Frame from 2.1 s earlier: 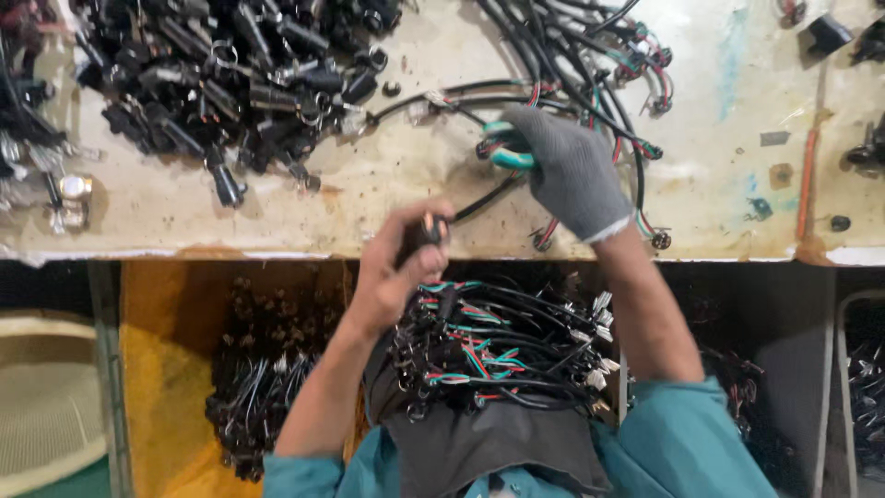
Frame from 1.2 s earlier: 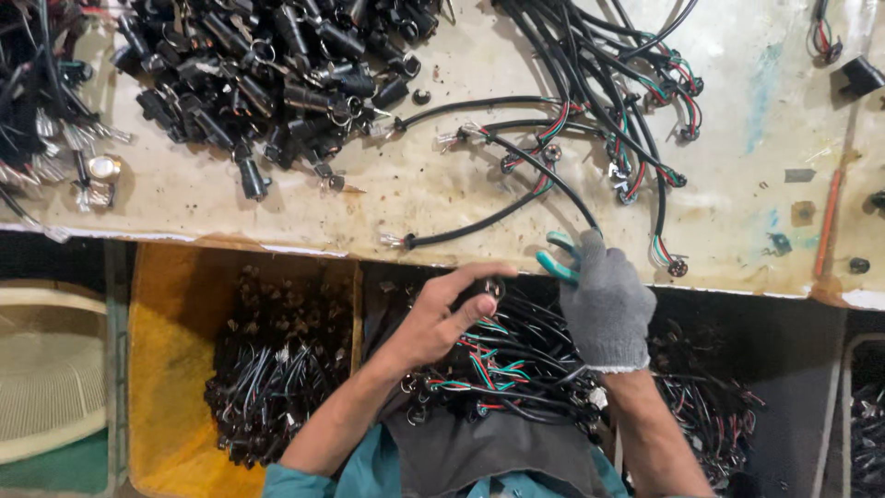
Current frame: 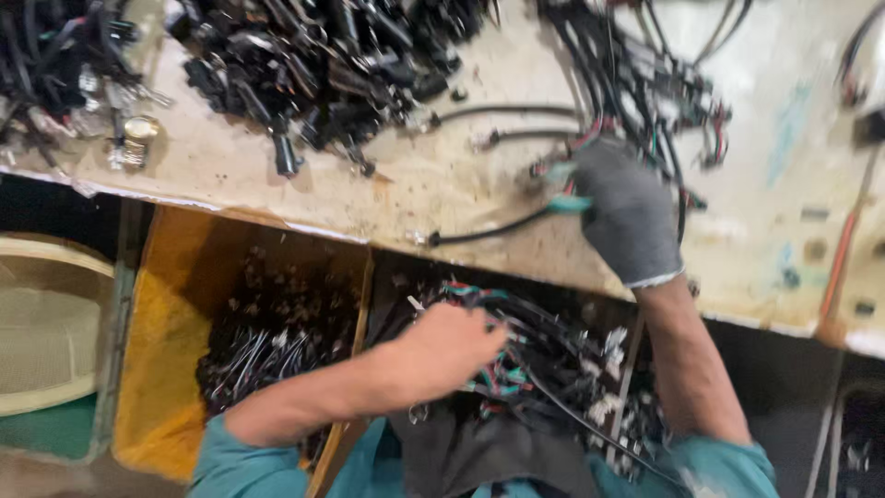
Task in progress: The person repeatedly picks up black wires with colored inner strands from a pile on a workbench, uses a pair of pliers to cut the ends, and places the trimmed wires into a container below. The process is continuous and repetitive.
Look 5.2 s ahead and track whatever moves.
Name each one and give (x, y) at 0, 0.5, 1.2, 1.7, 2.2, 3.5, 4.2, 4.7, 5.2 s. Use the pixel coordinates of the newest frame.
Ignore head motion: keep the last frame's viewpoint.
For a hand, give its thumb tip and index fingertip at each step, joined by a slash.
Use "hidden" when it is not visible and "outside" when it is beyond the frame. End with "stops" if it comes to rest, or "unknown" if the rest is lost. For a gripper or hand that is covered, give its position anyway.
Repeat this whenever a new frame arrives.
teal-handled pliers: (564, 191) (589, 270) (569, 249) (600, 315) (660, 343) (598, 380) (588, 255) (597, 260) (498, 396)
black wire with colored strands: (501, 230) (501, 250) (488, 216) (478, 232) (519, 207) (519, 207) (507, 206) (516, 220) (443, 247)
black key switch barrel: hidden hidden hidden hidden hidden hidden hidden (359, 148) (486, 305)
left hand: (479, 360)/(509, 329) (460, 105)/(435, 89) (492, 315)/(497, 316) (486, 321)/(488, 329) (497, 335)/(508, 302) (457, 332)/(467, 289) (382, 152)/(378, 119) (402, 164)/(395, 142) (507, 314)/(520, 297)
right hand: (576, 207)/(584, 179) (605, 277)/(593, 240) (561, 253)/(572, 229) (559, 318)/(565, 302) (620, 289)/(607, 281) (599, 348)/(598, 312) (590, 258)/(605, 234) (598, 262)/(612, 242) (525, 357)/(517, 336)

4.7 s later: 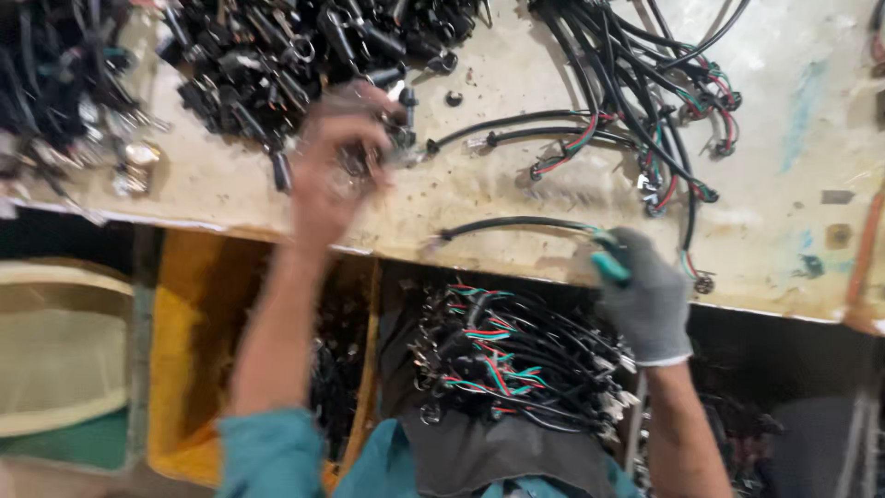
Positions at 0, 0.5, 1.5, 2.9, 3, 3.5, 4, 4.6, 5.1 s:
teal-handled pliers: (606, 256) (509, 400) (522, 176) (577, 376) (537, 401) (738, 351) (609, 111) (556, 276) (599, 223)
black wire with colored strands: (520, 220) (446, 253) (561, 433) hidden hidden hidden hidden hidden hidden
black wire with colored strands: hidden hidden hidden (540, 247) (543, 247) (556, 251) (676, 415) hidden hidden
black wire with colored strands: hidden hidden hidden (568, 129) (568, 129) (568, 129) (571, 65) (548, 150) (544, 156)
black key switch barrel: (355, 159) (493, 309) hidden hidden hidden hidden hidden hidden hidden
left hand: (400, 172)/(391, 150) (514, 318)/(527, 298) (473, 409)/(498, 369) (534, 319)/(541, 297) (535, 327)/(541, 308) (527, 333)/(536, 315) (575, 437)/(622, 406) (368, 154)/(355, 119) (498, 305)/(514, 280)
right hand: (607, 258)/(620, 236) (536, 358)/(525, 338) (521, 180)/(552, 161) (552, 335)/(549, 321) (541, 376)/(539, 354) (626, 323)/(620, 316) (602, 123)/(614, 105) (569, 274)/(571, 255) (589, 231)/(599, 209)

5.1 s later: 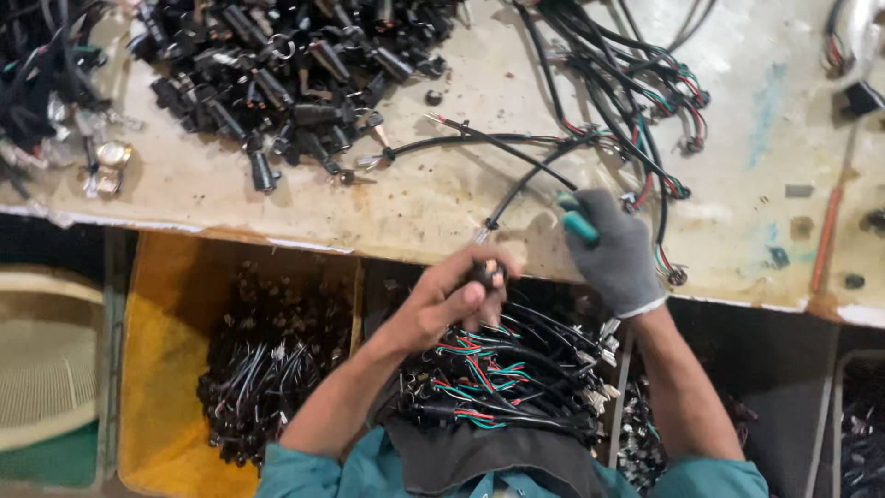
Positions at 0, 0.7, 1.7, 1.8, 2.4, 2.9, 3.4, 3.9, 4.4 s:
teal-handled pliers: (577, 220) (544, 263) (594, 330) (551, 375) (580, 329) (547, 385) (691, 320) (551, 178) (536, 247)
black wire with colored strands: (521, 154) (507, 184) (467, 230) (469, 228) (445, 240) (447, 251) (470, 270) hidden hidden
black wire with colored strands: (473, 138) (473, 138) (473, 138) (473, 138) (473, 138) (473, 138) (473, 138) (478, 142) (474, 218)
black key switch barrel: (484, 277) (470, 373) (471, 310) (484, 315) (489, 309) (496, 317) (495, 341) hidden hidden
left hand: (479, 301)/(495, 276) (483, 404)/(488, 368) (472, 318)/(505, 304) (476, 314)/(504, 301) (492, 310)/(505, 309) (502, 317)/(512, 316) (508, 353)/(516, 322) (452, 329)/(465, 305) (405, 116)/(402, 91)
right hand: (567, 228)/(576, 206) (541, 264)/(555, 237) (526, 329)/(533, 319) (515, 351)/(512, 322) (530, 320)/(527, 312) (531, 370)/(524, 340) (605, 308)/(610, 306) (560, 178)/(565, 165) (552, 253)/(561, 231)

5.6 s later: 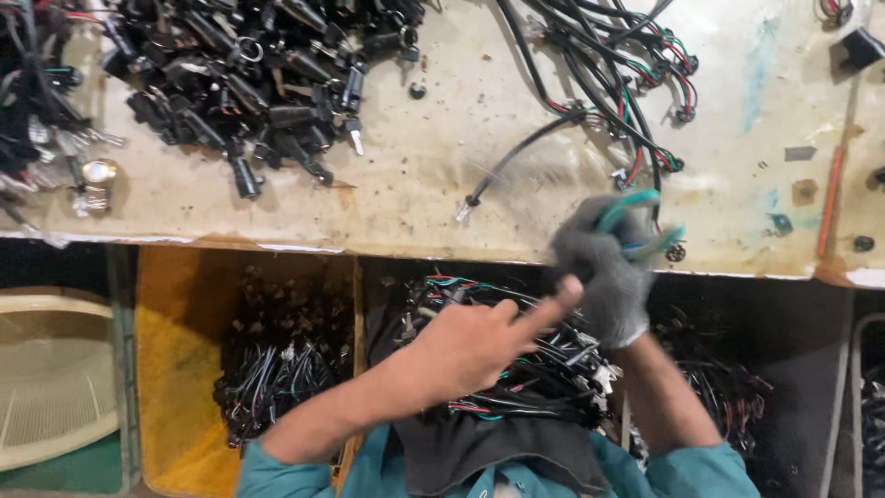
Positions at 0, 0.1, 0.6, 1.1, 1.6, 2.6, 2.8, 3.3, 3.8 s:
teal-handled pliers: (639, 227) (639, 188) (577, 225) (570, 235) (548, 332) (569, 259) (615, 265) (651, 221) (503, 367)
black wire with colored strands: (557, 370) (566, 386) hidden hidden hidden hidden hidden hidden hidden
black wire with colored strands: hidden (623, 91) (566, 131) (571, 151) (465, 241) (436, 255) (432, 250) (513, 173) (513, 173)
black key switch barrel: hidden hidden hidden (509, 285) (494, 287) (499, 288) (494, 287) (460, 278) (471, 306)
left hand: (516, 351)/(538, 288) (479, 361)/(513, 312) (372, 47)/(366, 32) (511, 297)/(520, 272) (511, 307)/(523, 269) (515, 299)/(509, 261) (511, 302)/(512, 271) (481, 279)/(485, 274) (457, 285)/(474, 298)
right hand: (602, 235)/(603, 227) (634, 181)/(644, 169) (588, 221)/(596, 210) (583, 241)/(598, 231) (536, 308)/(530, 287) (520, 289)/(522, 265) (559, 267)/(563, 251) (589, 215)/(593, 218) (500, 317)/(505, 312)

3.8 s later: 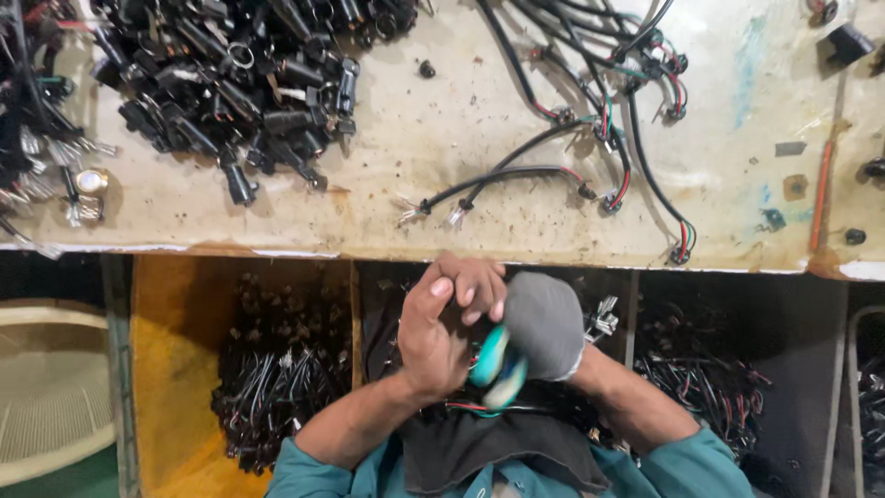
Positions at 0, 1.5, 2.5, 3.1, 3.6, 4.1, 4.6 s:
teal-handled pliers: (498, 368) (546, 319) (589, 204) (679, 178) (495, 375) (586, 286) (589, 276)
black wire with colored strands: (506, 174) (440, 232) (549, 348) hidden hidden hidden hidden
black wire with colored strands: hidden hidden (592, 107) (609, 107) (531, 202) (544, 196) (540, 196)
black key switch barrel: (463, 307) (480, 297) hidden hidden hidden hidden hidden
black key switch barrel: hidden hidden hidden (519, 266) (484, 297) (503, 301) (506, 306)
left hand: (448, 286)/(466, 299) (497, 299)/(502, 279) (415, 23)/outside (499, 270)/(525, 260) (493, 318)/(512, 277) (516, 322)/(521, 281) (514, 325)/(522, 290)
right hand: (495, 319)/(499, 313) (513, 308)/(512, 296) (588, 210)/(610, 201) (638, 182)/(657, 179) (516, 338)/(506, 318) (526, 302)/(537, 291) (532, 310)/(536, 300)

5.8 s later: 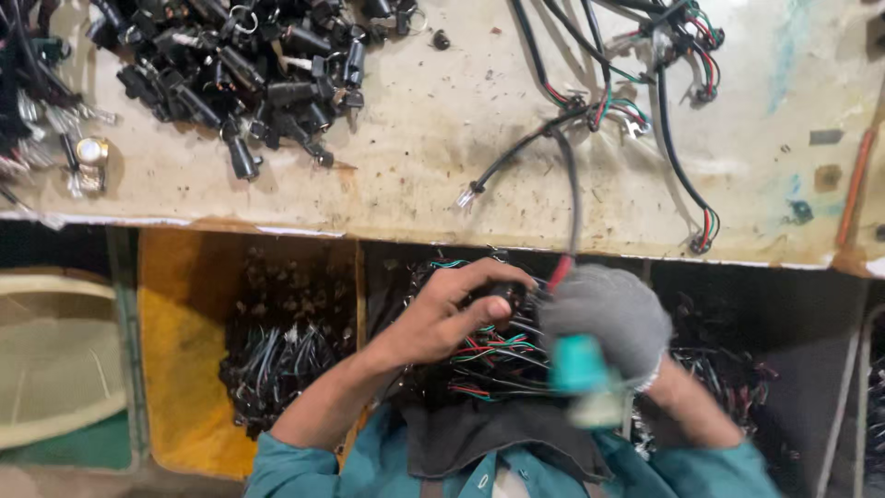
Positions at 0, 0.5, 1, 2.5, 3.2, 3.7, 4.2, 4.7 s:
teal-handled pliers: (586, 380) (575, 314) (690, 237) (573, 196) (592, 210) (602, 374) (591, 286) (633, 247)
black wire with colored strands: (575, 194) (457, 201) (490, 233) hidden hidden hidden hidden hidden
black wire with colored strands: hidden hidden hidden (594, 93) (597, 103) (608, 139) (472, 153) (512, 117)
black key switch barrel: hidden hidden hidden hidden hidden (511, 285) (508, 275) (473, 278)
left hand: (505, 301)/(520, 280) (507, 295)/(511, 277) (528, 345)/(547, 277) outside (417, 101)/(396, 68) (516, 287)/(528, 268) (519, 279)/(522, 268) (469, 276)/(490, 282)
right hand: (537, 331)/(536, 319) (533, 309)/(542, 304) (592, 256)/(605, 261) (575, 199)/(601, 178) (597, 220)/(608, 184) (538, 327)/(532, 297) (546, 281)/(546, 273) (595, 233)/(608, 219)

